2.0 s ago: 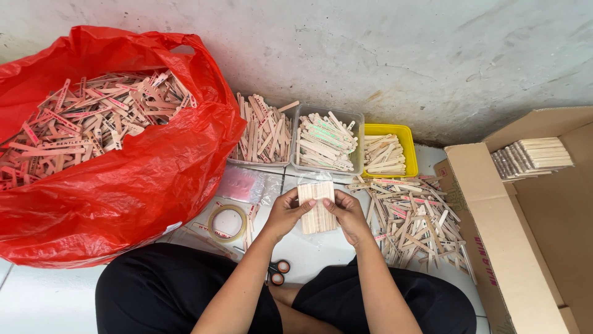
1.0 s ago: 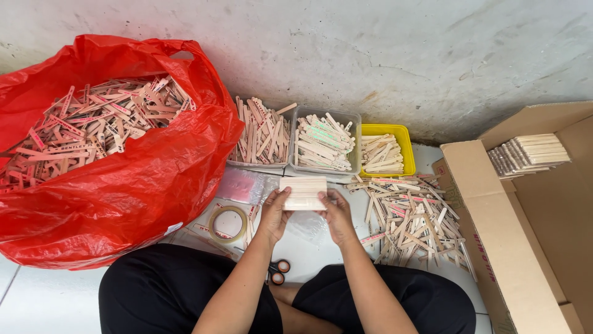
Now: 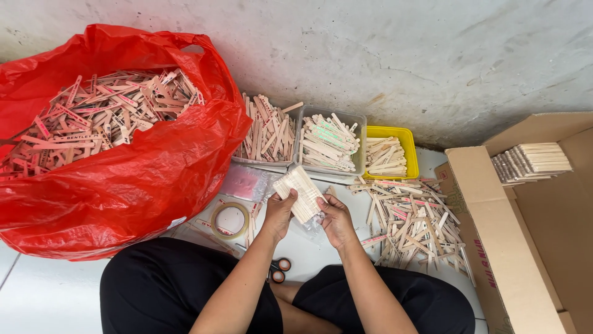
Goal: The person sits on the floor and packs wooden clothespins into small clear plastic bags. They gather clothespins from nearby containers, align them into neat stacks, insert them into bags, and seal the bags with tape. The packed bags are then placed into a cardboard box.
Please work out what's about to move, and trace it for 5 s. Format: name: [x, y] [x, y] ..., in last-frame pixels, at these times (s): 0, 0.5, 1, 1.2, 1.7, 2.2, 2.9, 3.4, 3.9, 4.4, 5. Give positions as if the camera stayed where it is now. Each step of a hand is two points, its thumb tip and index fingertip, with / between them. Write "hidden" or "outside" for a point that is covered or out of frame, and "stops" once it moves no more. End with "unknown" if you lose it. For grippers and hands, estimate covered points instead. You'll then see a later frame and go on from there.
clear plastic bag of wooden sticks: [300, 194] [299, 195] [305, 202] [305, 202] [306, 203] [299, 203] [283, 193] [276, 191] [272, 191] [264, 188] [260, 186]
single wooden stick with pink print: hidden hidden hidden hidden hidden hidden [343, 196] [346, 196] [332, 195] [290, 210] [289, 212]
left hand: [298, 186]/[299, 186] [302, 186]/[297, 184] [309, 202]/[308, 196] [308, 201]/[307, 195] [308, 200]/[308, 196] [306, 203]/[296, 198] [298, 187]/[286, 186] [291, 184]/[278, 183] [288, 180]/[274, 183] [276, 179]/[265, 183] [276, 180]/[259, 175]
right hand: [316, 197]/[315, 196] [314, 199]/[315, 194] [317, 199]/[316, 199] [314, 198]/[312, 200] [315, 199]/[312, 199] [327, 198]/[326, 196] [342, 211]/[347, 204] [350, 208]/[347, 208] [335, 206]/[336, 204] [301, 221]/[297, 216] [299, 222]/[295, 222]

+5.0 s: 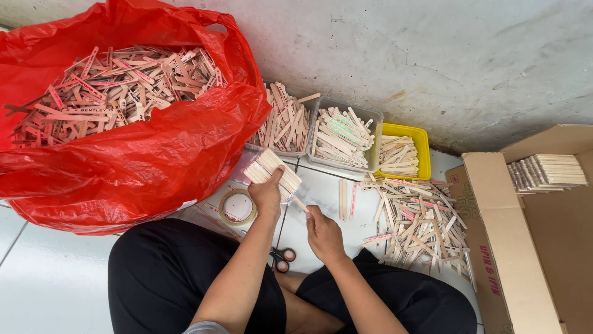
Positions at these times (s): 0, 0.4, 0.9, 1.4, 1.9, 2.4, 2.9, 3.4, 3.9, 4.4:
clear plastic bag of wooden sticks: [272, 175] [274, 176] [275, 177] [290, 185] [293, 186] [301, 178] [299, 177] [301, 177] [292, 191] [293, 199]
single wooden stick with pink print: [300, 203] [301, 203] [299, 200] hidden hidden hidden hidden hidden [319, 200] [321, 205]
left hand: [289, 170]/[271, 163] [290, 169]/[274, 165] [291, 169]/[276, 166] [303, 182]/[288, 181] [310, 180]/[295, 181] [320, 203]/[306, 179] [322, 199]/[310, 186] [312, 182]/[308, 179] [296, 196]/[285, 178] [303, 204]/[286, 187]
right hand: [310, 214]/[306, 214] [309, 213]/[308, 212] [310, 214]/[306, 207] [313, 216]/[311, 208] [314, 216]/[312, 208] [318, 207]/[318, 209] [319, 210]/[318, 211] [323, 205]/[322, 202] [329, 201]/[326, 202] [332, 207]/[328, 209]

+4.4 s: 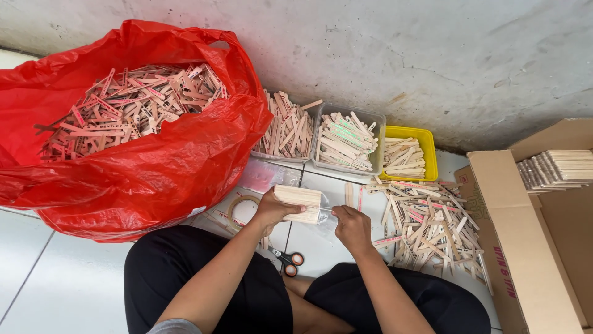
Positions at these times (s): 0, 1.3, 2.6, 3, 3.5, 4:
clear plastic bag of wooden sticks: [298, 204] [304, 210] [328, 199] [326, 204] [330, 200] [332, 201]
single wooden stick with pink print: [326, 210] hidden [361, 188] [355, 191] [341, 192] [341, 196]
left hand: [308, 209]/[291, 192] [316, 213]/[298, 198] [326, 200]/[303, 179] [334, 208]/[331, 200] [333, 200]/[333, 192] [334, 198]/[336, 186]
right hand: [337, 211]/[334, 213] [332, 217]/[328, 221] [333, 198]/[336, 196] [352, 192]/[354, 195] [338, 186]/[339, 191] [340, 191]/[339, 198]

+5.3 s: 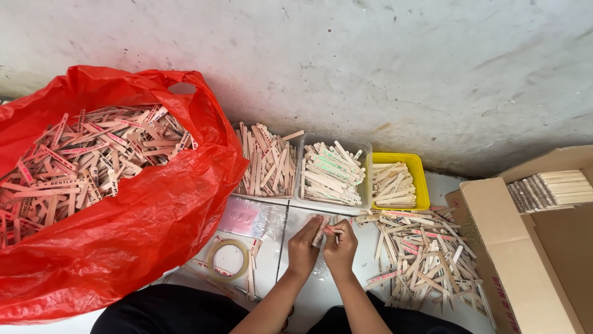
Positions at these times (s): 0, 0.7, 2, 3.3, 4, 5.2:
clear plastic bag of wooden sticks: [321, 232] [330, 250] [327, 265] [332, 266] [320, 265] [315, 291]
single wooden stick with pink print: [334, 231] [360, 222] [353, 228] [354, 233] [339, 230] [334, 239]
left hand: [323, 229]/[322, 218] [326, 264]/[324, 259] [326, 283]/[318, 275] [309, 285]/[316, 283] [326, 279]/[318, 282] [339, 283]/[325, 269]
right hand: [325, 225]/[329, 231] [351, 223]/[354, 231] [346, 231]/[347, 236] [344, 237]/[352, 246] [329, 241]/[331, 243] [318, 251]/[320, 250]

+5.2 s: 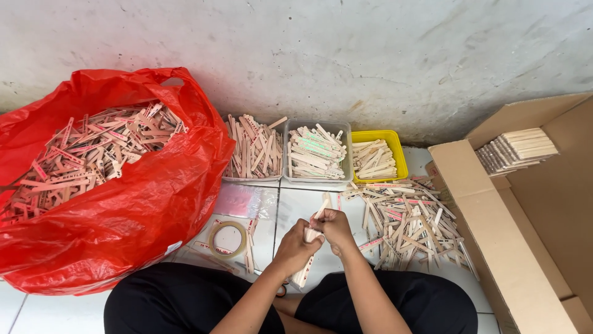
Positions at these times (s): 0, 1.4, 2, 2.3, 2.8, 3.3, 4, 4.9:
clear plastic bag of wooden sticks: [306, 255] [311, 252] [313, 265] [316, 266] [319, 263] [293, 275] [304, 232] [310, 231]
single wooden stick with pink print: [321, 210] [325, 208] [317, 214] [322, 220] [341, 218] [357, 217] hidden hidden
left hand: [323, 241]/[312, 233] [334, 238]/[315, 226] [331, 249]/[317, 237] [338, 242]/[329, 232] [345, 250]/[327, 246] [310, 251]/[310, 246] [305, 212]/[303, 204] [310, 212]/[308, 208]
right hand: [307, 222]/[309, 221] [314, 216]/[317, 213] [313, 209]/[313, 208] [327, 196]/[317, 205] [330, 207]/[329, 210] [366, 191]/[356, 190] [307, 212]/[310, 200] [314, 201]/[314, 202]

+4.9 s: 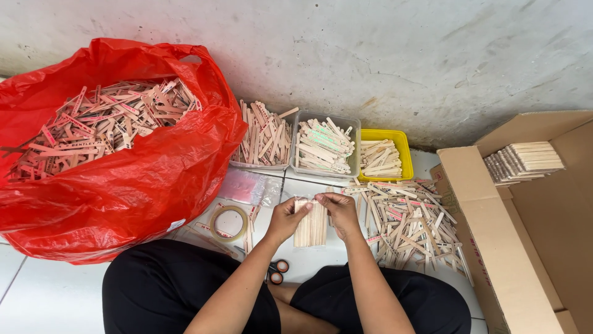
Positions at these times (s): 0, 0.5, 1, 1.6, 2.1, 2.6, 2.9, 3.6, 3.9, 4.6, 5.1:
clear plastic bag of wooden sticks: [310, 223] [308, 224] [313, 208] [311, 209] [305, 201] [304, 204] [302, 204] [301, 213] [303, 215] [305, 218] [318, 226]
left hand: [313, 204]/[311, 201] [307, 194]/[309, 197] [314, 214]/[310, 204] [312, 214]/[310, 201] [310, 220]/[304, 198] [306, 210]/[303, 201] [305, 207]/[303, 201] [304, 200]/[301, 199] [305, 206]/[302, 203] [303, 202]/[305, 202] [252, 220]/[249, 211]
right hand: [317, 194]/[317, 195] [314, 194]/[313, 194] [309, 209]/[313, 200] [314, 209]/[315, 198] [305, 215]/[308, 207] [304, 219]/[304, 206] [300, 220]/[302, 208] [300, 212]/[302, 205] [313, 203]/[314, 203] [313, 200]/[311, 200] [324, 205]/[330, 195]

